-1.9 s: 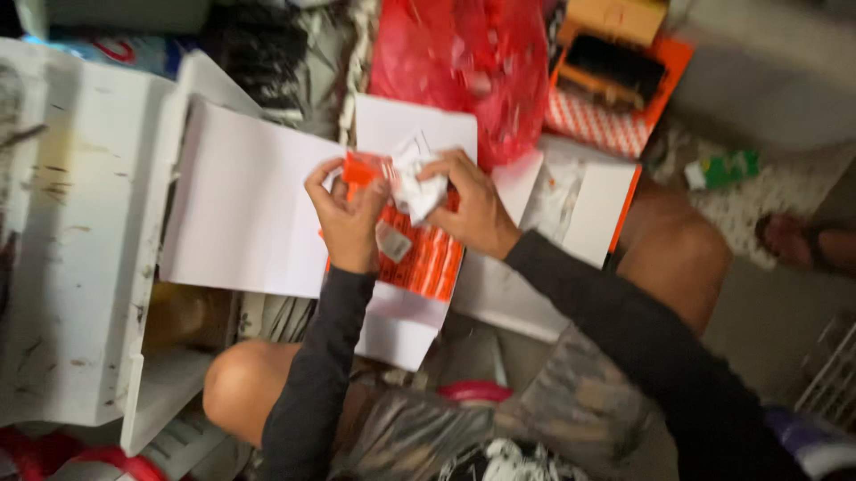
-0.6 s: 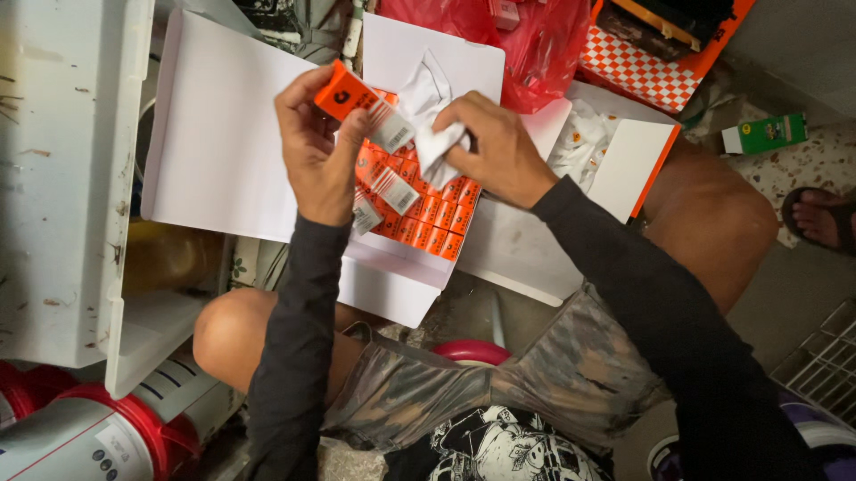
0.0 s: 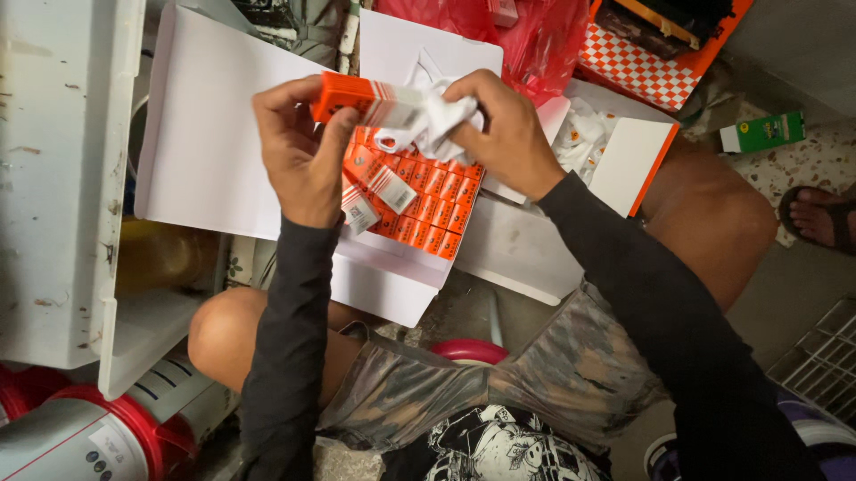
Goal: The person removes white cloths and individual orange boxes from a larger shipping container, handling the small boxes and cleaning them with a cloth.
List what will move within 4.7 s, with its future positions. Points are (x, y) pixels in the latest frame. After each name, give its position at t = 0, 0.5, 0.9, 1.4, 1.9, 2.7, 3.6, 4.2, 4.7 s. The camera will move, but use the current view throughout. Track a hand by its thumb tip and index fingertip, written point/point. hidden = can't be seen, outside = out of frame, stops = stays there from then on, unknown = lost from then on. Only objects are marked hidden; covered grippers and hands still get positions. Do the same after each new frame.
small orange and white box: (370, 103) (390, 124) (400, 112) (422, 123) (376, 112) (376, 114) (407, 126) (364, 117) (350, 121)
white cleaning cloth: (439, 115) (438, 166) (423, 163) (458, 104) (440, 122) (434, 130) (446, 125) (441, 137) (415, 131)
left hand: (349, 109)/(315, 91) (370, 129)/(343, 99) (375, 132)/(362, 82) (418, 144)/(407, 109) (368, 124)/(347, 93) (408, 131)/(363, 86) (413, 145)/(419, 107) (407, 142)/(340, 89) (394, 130)/(337, 89)
right hand: (446, 126)/(452, 105) (451, 135)/(417, 115) (457, 151)/(439, 96) (442, 126)/(462, 83) (441, 128)/(448, 78) (437, 150)/(423, 118) (441, 143)/(442, 93) (442, 130)/(443, 96) (427, 168)/(421, 141)

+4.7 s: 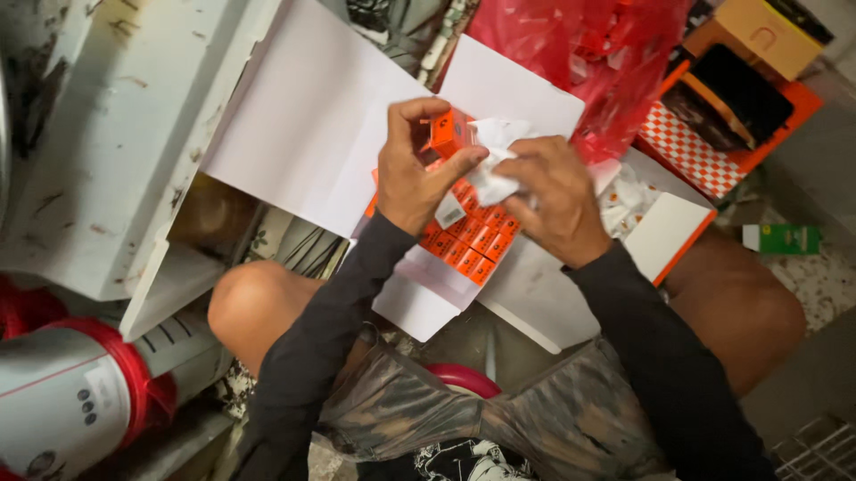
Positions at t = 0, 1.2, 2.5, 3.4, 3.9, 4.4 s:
small orange and white box: (455, 135) (414, 184) hidden hidden (421, 169) (421, 169)
white cleaning cloth: (496, 158) (483, 146) (508, 166) (497, 167) (509, 176) (496, 173)
small white plastic bottle: hidden hidden hidden (609, 157) (531, 184) (520, 178)
left hand: (486, 153)/(440, 102) (416, 175)/(414, 135) (480, 168)/(474, 157) (455, 136)/(451, 144) (509, 204)/(512, 160) (503, 184)/(495, 155)
right hand: (498, 195)/(498, 168) (511, 186)/(499, 154) (590, 213)/(595, 211) (633, 167)/(642, 156) (545, 170)/(552, 155) (518, 182)/(507, 155)

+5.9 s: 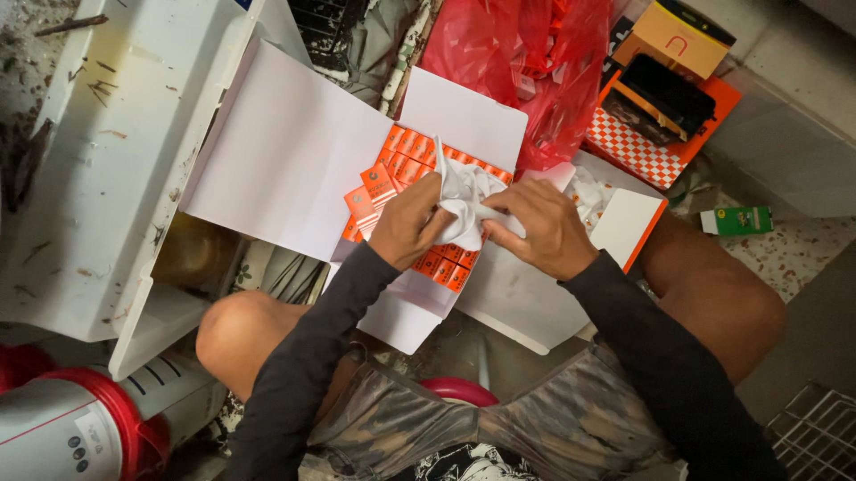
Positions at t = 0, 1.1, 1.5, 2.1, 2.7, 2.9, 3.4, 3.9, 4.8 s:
white cleaning cloth: (464, 200) (461, 197) (463, 198) (462, 198) (458, 195) (440, 186) (460, 195) (460, 189) (466, 193)
small white plastic bottle: (492, 214) (490, 198) (491, 199) (493, 203) (495, 207) (498, 191) (481, 198) (492, 174) (501, 189)
left hand: (460, 205)/(454, 204) (458, 202)/(449, 195) (461, 198)/(454, 197) (452, 201)/(456, 195) (442, 197)/(434, 206) (405, 184)/(416, 187) (452, 203)/(459, 197) (458, 200)/(468, 182) (482, 222)/(473, 206)
right hand: (481, 220)/(486, 204) (493, 202)/(509, 194) (492, 202)/(499, 190) (495, 206)/(500, 191) (486, 217)/(493, 196) (499, 201)/(505, 179) (477, 206)/(478, 195) (482, 199)/(496, 188) (487, 200)/(493, 199)

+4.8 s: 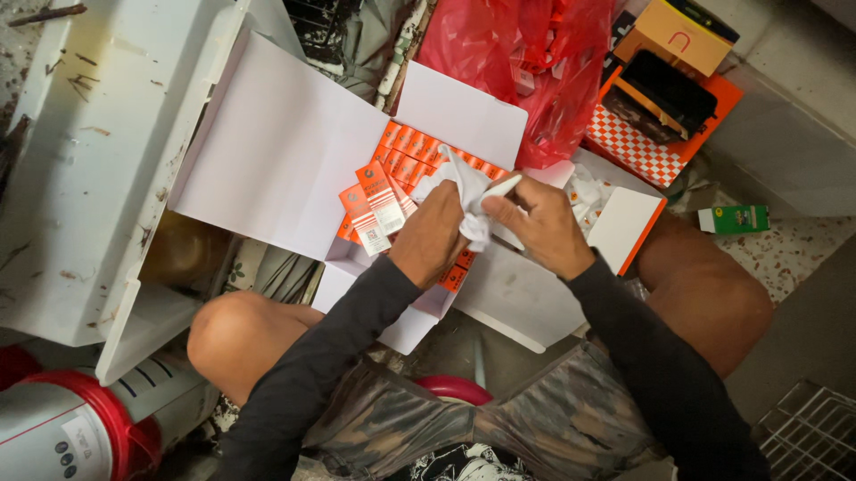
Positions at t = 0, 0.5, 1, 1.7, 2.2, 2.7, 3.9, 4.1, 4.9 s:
white cleaning cloth: (463, 194) (456, 198) (448, 182) (462, 187) (448, 194) (468, 182) (430, 177) (435, 173) (442, 173)
small white plastic bottle: (499, 190) (490, 193) (487, 192) (497, 179) (491, 182) (496, 166) (477, 179) (483, 163) (468, 188)
left hand: (479, 223)/(470, 207) (471, 214)/(470, 203) (452, 213)/(452, 182) (474, 207)/(474, 169) (450, 194)/(456, 181) (483, 218)/(490, 189) (412, 165)/(434, 156) (439, 179)/(439, 145) (437, 179)/(437, 176)
right hand: (484, 202)/(491, 200) (480, 200)/(479, 181) (480, 199)/(483, 170) (486, 188)/(492, 167) (483, 190)/(487, 167) (500, 173)/(506, 137) (494, 190)/(492, 166) (500, 184)/(501, 161) (464, 217)/(476, 184)

